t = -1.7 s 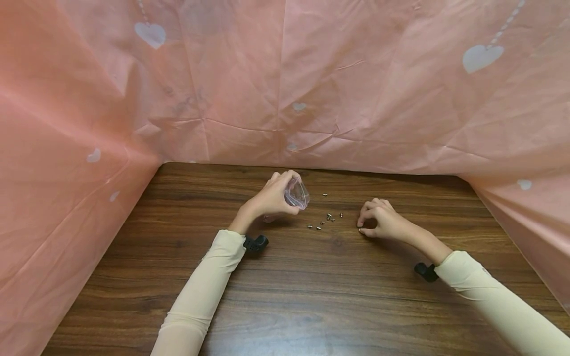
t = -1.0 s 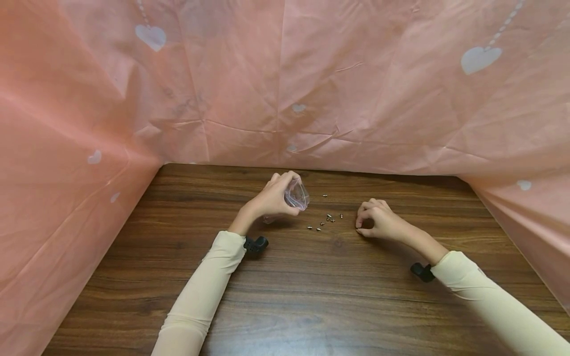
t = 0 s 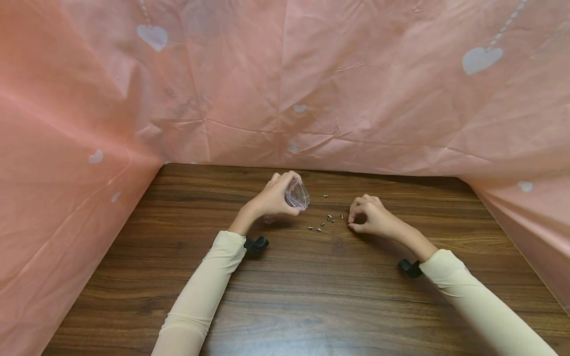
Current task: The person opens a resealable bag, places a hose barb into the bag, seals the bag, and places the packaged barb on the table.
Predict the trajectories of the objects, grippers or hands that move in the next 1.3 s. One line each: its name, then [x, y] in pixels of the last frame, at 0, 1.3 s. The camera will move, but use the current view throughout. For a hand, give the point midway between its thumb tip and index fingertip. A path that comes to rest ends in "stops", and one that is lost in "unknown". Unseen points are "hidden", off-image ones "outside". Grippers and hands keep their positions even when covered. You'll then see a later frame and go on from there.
small metal hose barb: [348, 223] [330, 210]
right hand: [356, 226] [338, 212]

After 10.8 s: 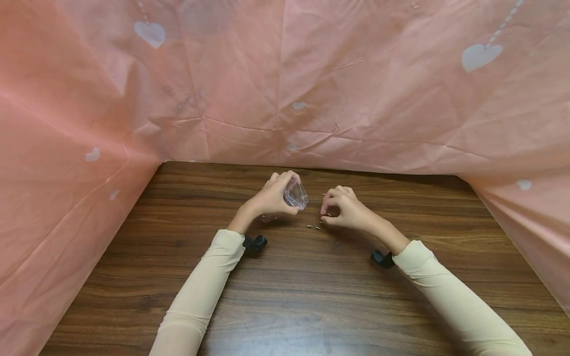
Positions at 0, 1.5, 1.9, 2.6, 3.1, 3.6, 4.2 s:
right hand: [328, 218] [323, 231] [323, 232] [323, 231] [324, 231] [328, 230] [328, 223]

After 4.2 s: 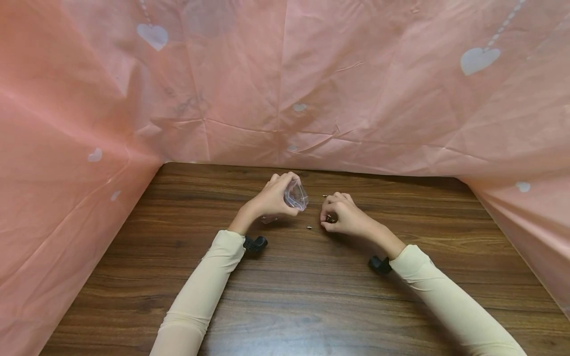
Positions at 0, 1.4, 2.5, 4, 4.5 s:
small metal hose barb: [322, 222] [314, 201] [308, 191] stops
right hand: [328, 224] [322, 203] [315, 193] stops

